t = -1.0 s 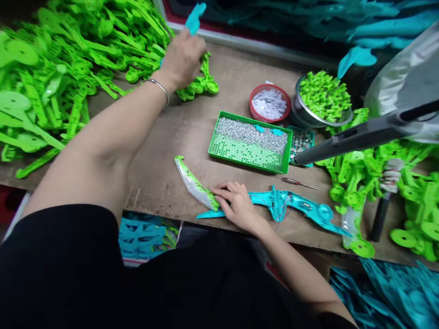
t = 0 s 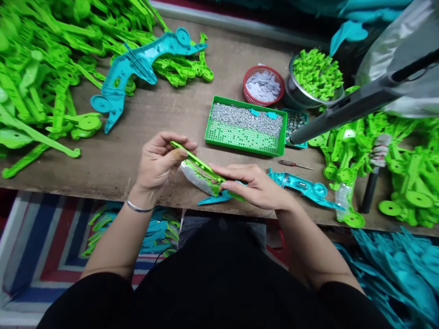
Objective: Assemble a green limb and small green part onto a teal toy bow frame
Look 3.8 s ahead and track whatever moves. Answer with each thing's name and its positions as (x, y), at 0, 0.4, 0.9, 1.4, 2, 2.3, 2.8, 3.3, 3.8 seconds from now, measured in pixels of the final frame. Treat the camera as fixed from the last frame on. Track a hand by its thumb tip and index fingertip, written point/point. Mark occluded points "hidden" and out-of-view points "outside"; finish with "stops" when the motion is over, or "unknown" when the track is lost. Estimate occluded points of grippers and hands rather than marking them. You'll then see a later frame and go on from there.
green limb cover: (204, 167) (202, 165) (188, 163) (185, 162) (184, 161) (185, 164) (191, 170) stops
green limb with clear blade: (198, 178) (198, 178) (189, 172) (188, 172) (185, 171) (186, 173) (192, 179) stops
left hand: (192, 150)/(185, 140) (162, 141)/(156, 132) (173, 144)/(168, 137) (175, 146)/(170, 139) (177, 142)/(172, 145) (177, 144)/(173, 148) (178, 143)/(172, 147) (189, 160)/(181, 159) (188, 158)/(177, 154)
right hand: (222, 183)/(204, 165) (211, 180)/(205, 168) (194, 177)/(190, 169) (186, 182)/(189, 161) (192, 179)/(187, 160) (187, 179)/(188, 160) (188, 174)/(187, 174) (188, 170)/(193, 174) (199, 166)/(209, 175)

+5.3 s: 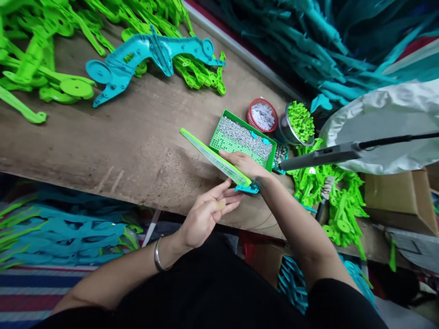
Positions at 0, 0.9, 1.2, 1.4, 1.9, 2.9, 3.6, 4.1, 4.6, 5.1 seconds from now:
teal bow frame with wiring: (274, 178) (268, 191) (271, 190) (272, 191) (274, 192) (271, 186) (230, 194) (267, 201) (267, 185) (267, 185)
green limb cover: (218, 159) (200, 163) (199, 161) (201, 159) (205, 166) stops
green limb with clear blade: (215, 162) (197, 171) (195, 167) (197, 166) (202, 171) stops
grey electric screwdriver: (321, 157) (321, 157) (321, 157) (321, 157) (324, 157) (288, 143) (301, 170) (265, 178) (288, 138) (273, 135)
left hand: (228, 201)/(237, 180) (227, 189)/(218, 182) (213, 195)/(205, 185) (216, 202)/(210, 182) (222, 202)/(220, 180) (223, 198)/(219, 177) (223, 199)/(217, 177) (222, 197)/(220, 181) (227, 201)/(219, 178) (225, 199)/(218, 177)
right hand: (217, 149)/(228, 168) (212, 156)/(210, 166) (213, 159)/(213, 167) (215, 158)/(214, 166) (293, 165)/(322, 164) (260, 135)/(262, 134) (254, 169)/(251, 158) (226, 180)/(229, 177) (258, 131)/(257, 127) (244, 130)/(244, 128)

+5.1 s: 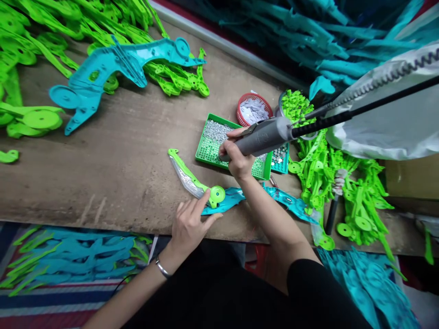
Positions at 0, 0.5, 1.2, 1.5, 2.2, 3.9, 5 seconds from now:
teal bow frame with wiring: (264, 193) (262, 197) (265, 197) (268, 191) (266, 191) (264, 199) (235, 198)
green limb cover: (192, 176) (188, 178) (190, 179) (193, 176) (190, 176) (238, 191) (192, 188)
green limb with clear blade: (189, 184) (184, 185) (186, 186) (189, 183) (187, 182) (235, 197) (186, 196)
grey electric screwdriver: (259, 140) (253, 160) (231, 152) (255, 130) (256, 127) (315, 162) (311, 157)
left hand: (219, 213)/(209, 191) (219, 212)/(209, 194) (218, 212)/(209, 194) (218, 212)/(210, 190) (218, 212)/(211, 190) (234, 211)/(235, 184) (197, 207)/(201, 177)
right hand: (225, 139)/(228, 135) (205, 167)/(203, 152) (191, 165)/(196, 155) (219, 130)/(223, 125) (211, 133)/(217, 124) (268, 168)/(290, 149) (336, 193)/(339, 194)

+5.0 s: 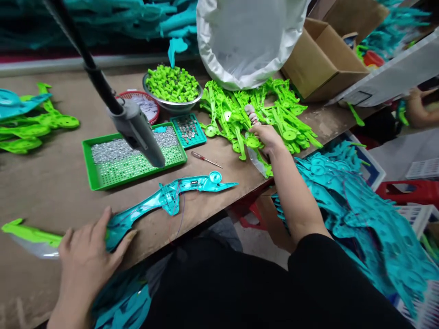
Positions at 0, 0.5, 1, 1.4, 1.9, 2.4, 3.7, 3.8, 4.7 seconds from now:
teal bow frame with wiring: (169, 196) (162, 204) (156, 210) (156, 212) (156, 212) (155, 208) (133, 209) (133, 209) (137, 204)
green limb cover: (47, 238) (35, 243) (26, 245) (29, 244) (16, 246) (14, 247) (10, 248) stops
green limb with clear blade: (41, 249) (29, 255) (20, 258) (24, 257) (9, 261) (9, 259) (2, 262) stops
green limb half with round hub: (255, 143) (219, 164) (216, 173) (219, 177) (200, 173) (200, 173) (200, 173) (200, 173) (208, 163)
thin wires with small LED: hidden hidden hidden hidden hidden hidden (186, 222) (185, 218) (215, 173)
small red-handled screwdriver: (204, 159) (204, 159) (204, 159) (204, 159) (196, 153) (197, 148) stops
left hand: (129, 231)/(107, 205) (122, 237)/(102, 214) (113, 242)/(97, 218) (108, 243)/(100, 218) (107, 243)/(100, 220) (109, 238)/(98, 222) (191, 214)/(191, 214) (186, 208)/(186, 208) (214, 188)/(204, 166)
right hand: (249, 129)/(252, 128) (219, 169)/(224, 166) (211, 178)/(218, 178) (217, 181)/(228, 189) (208, 155)/(205, 154) (192, 179)/(189, 180) (181, 201)/(181, 194) (191, 202)/(191, 196) (211, 169)/(214, 163)

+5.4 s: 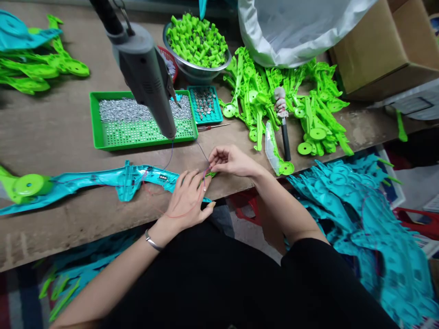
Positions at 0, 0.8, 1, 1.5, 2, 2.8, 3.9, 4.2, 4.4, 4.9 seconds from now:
green limb half with round hub: (212, 173) (205, 180) (203, 181) (209, 177) (206, 179) (209, 176) (215, 173) (218, 170) stops
thin wires with small LED: (205, 179) (214, 195) (210, 174) (210, 170) (208, 173) (209, 176) (216, 171) (220, 168) (223, 165) (224, 161)
left hand: (212, 201)/(213, 177) (205, 171)/(209, 167) (201, 168)/(201, 156) (213, 194)/(210, 182) (212, 194)/(211, 183) (211, 194)/(213, 175) (212, 196)/(213, 173) stops
right hand: (211, 173)/(211, 163) (215, 188)/(213, 184) (212, 178)/(212, 175) (212, 172)/(209, 170) (212, 172)/(208, 173) (217, 169)/(209, 169) (222, 171)/(220, 171) (225, 167)/(224, 168) (229, 169)/(226, 167) (229, 166)/(227, 163)

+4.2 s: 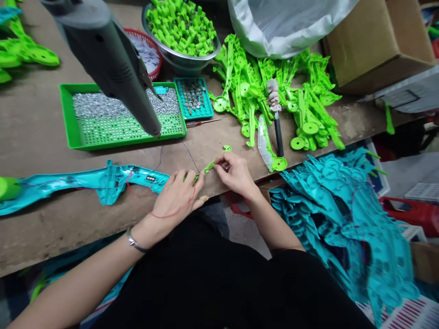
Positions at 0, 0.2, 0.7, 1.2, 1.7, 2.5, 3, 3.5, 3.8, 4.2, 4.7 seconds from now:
green limb half with round hub: (209, 168) (210, 166) (208, 167) (214, 161) stops
thin wires with small LED: (211, 165) (215, 163) (216, 159) stops
left hand: (204, 197)/(204, 172) (204, 197)/(204, 175) (204, 197)/(203, 172) (214, 183)/(217, 169) (209, 181)/(211, 164) (208, 181)/(210, 165) (207, 181)/(211, 165) (208, 181)/(211, 166) stops
right hand: (217, 165)/(216, 165) (221, 166)/(218, 164) (221, 163)/(219, 161) (220, 162)/(219, 160) (221, 160)/(217, 160) (222, 156)/(218, 158) (221, 157)/(222, 149) (220, 158)/(222, 150) (219, 158)/(220, 150) (221, 159)/(217, 155) (220, 161)/(217, 158)

